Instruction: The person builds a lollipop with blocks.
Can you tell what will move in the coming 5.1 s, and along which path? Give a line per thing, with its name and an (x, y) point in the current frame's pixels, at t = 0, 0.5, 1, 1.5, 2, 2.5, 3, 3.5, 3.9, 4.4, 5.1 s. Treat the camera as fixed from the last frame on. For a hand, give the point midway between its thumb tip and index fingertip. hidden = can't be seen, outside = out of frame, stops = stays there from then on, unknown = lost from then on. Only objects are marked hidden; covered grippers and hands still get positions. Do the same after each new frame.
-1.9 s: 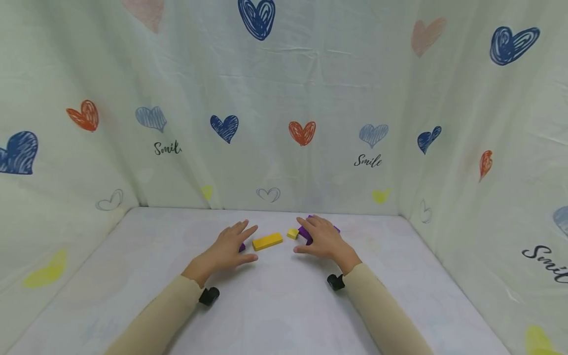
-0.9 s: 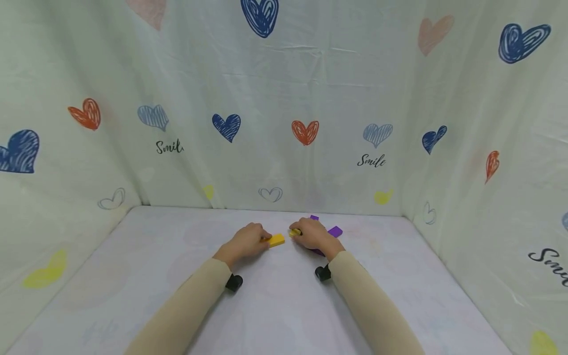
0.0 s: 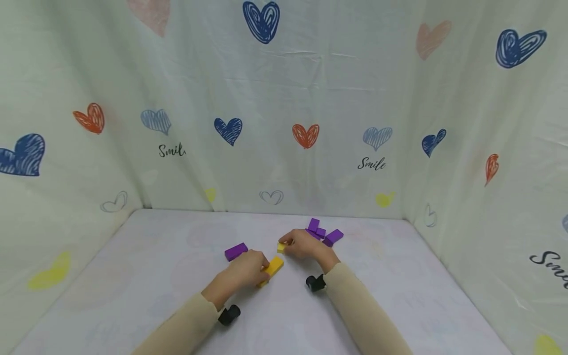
long yellow block: (271, 270) (270, 281) (272, 283) (272, 286) (272, 288) stops
small yellow cube: (281, 248) (278, 256) (276, 260) (274, 263) stops
left hand: (266, 276) (267, 286) (268, 288) (270, 287) (269, 287) (269, 286) (271, 292) stops
right hand: (279, 250) (276, 258) (272, 262) (271, 265) (270, 267) (268, 269) (268, 269) (268, 269) (268, 269) (268, 269) (274, 266)

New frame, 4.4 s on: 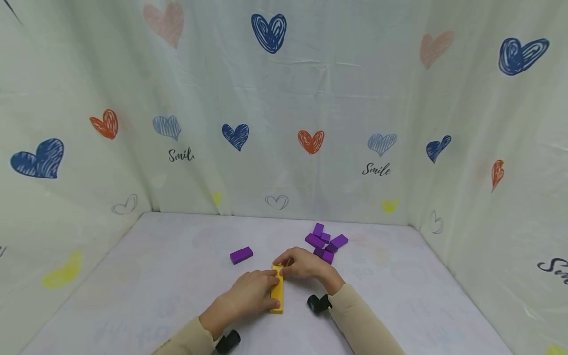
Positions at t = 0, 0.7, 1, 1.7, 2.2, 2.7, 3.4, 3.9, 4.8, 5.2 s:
purple rectangular block: (315, 241) (315, 241) (315, 241) (313, 239) (313, 239) (302, 242) (279, 253) (275, 260) stops
right hand: (273, 273) (279, 269) (292, 259) (310, 244) (310, 241) (299, 243) (276, 255) (272, 261) (273, 260) (293, 250)

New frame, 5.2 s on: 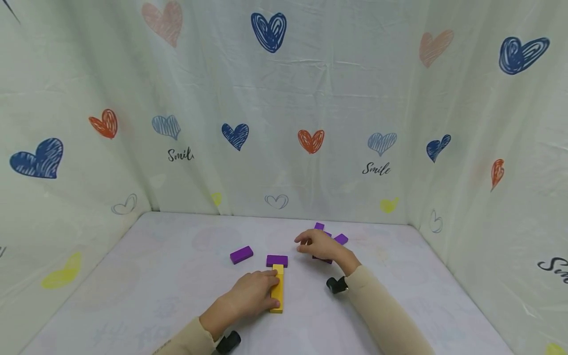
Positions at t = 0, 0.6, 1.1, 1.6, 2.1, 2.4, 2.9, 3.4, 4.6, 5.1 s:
dark purple cube: hidden (316, 252) (300, 249) (277, 248) (272, 250) stops
right hand: (293, 249) (312, 253) (294, 249) (270, 249) (265, 251) (265, 252) (267, 251) (291, 255) (322, 259) (317, 258)

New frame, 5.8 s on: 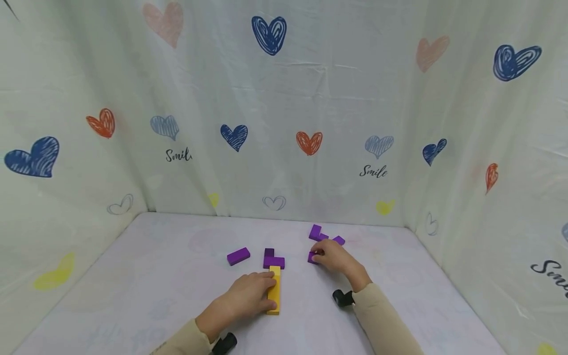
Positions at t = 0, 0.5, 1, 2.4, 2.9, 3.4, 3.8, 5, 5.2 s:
small purple cube: (312, 257) (294, 252) (280, 252) stops
purple rectangular block: (338, 241) (338, 241) (338, 241) (338, 241) (338, 241) (337, 242) (336, 242) (319, 242) (313, 244)
right hand: (309, 258) (290, 253) (276, 253) (297, 243) (329, 242) (333, 247) (333, 247) (316, 245) (310, 247)

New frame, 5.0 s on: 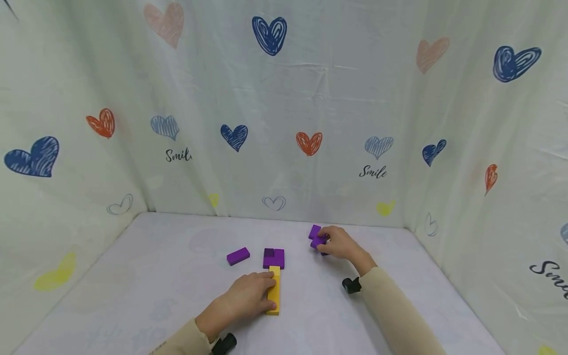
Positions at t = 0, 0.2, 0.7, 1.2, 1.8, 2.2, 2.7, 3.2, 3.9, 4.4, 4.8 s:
purple rectangular block: (319, 243) (312, 244) (299, 250) (292, 252) stops
left hand: (274, 302) (274, 301) (274, 301) (274, 301) (274, 301) (274, 301) (274, 301) (274, 301) (273, 299) (258, 282) (231, 261)
right hand: (315, 245) (310, 247) (297, 254) (289, 256) (287, 256) stops

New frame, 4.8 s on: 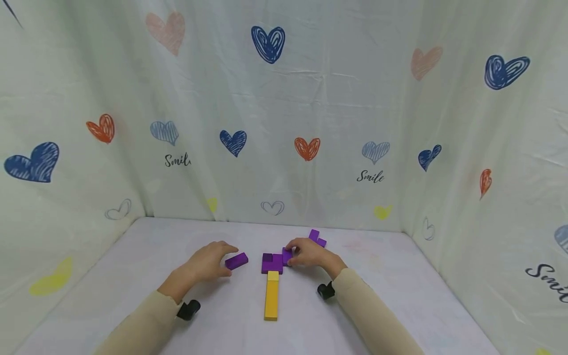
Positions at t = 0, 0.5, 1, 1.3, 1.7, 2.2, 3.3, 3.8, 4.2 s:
purple rectangular block: (236, 261) (238, 261) (247, 260) (249, 260) (254, 256) (258, 254) hidden (258, 254) (258, 254)
left hand: (230, 266) (235, 265) (243, 265) (247, 262) (253, 259) (257, 257) unknown
right hand: (283, 259) (283, 260) (283, 260) (283, 260) (283, 259) (283, 259) (289, 251) (314, 251) (319, 256)

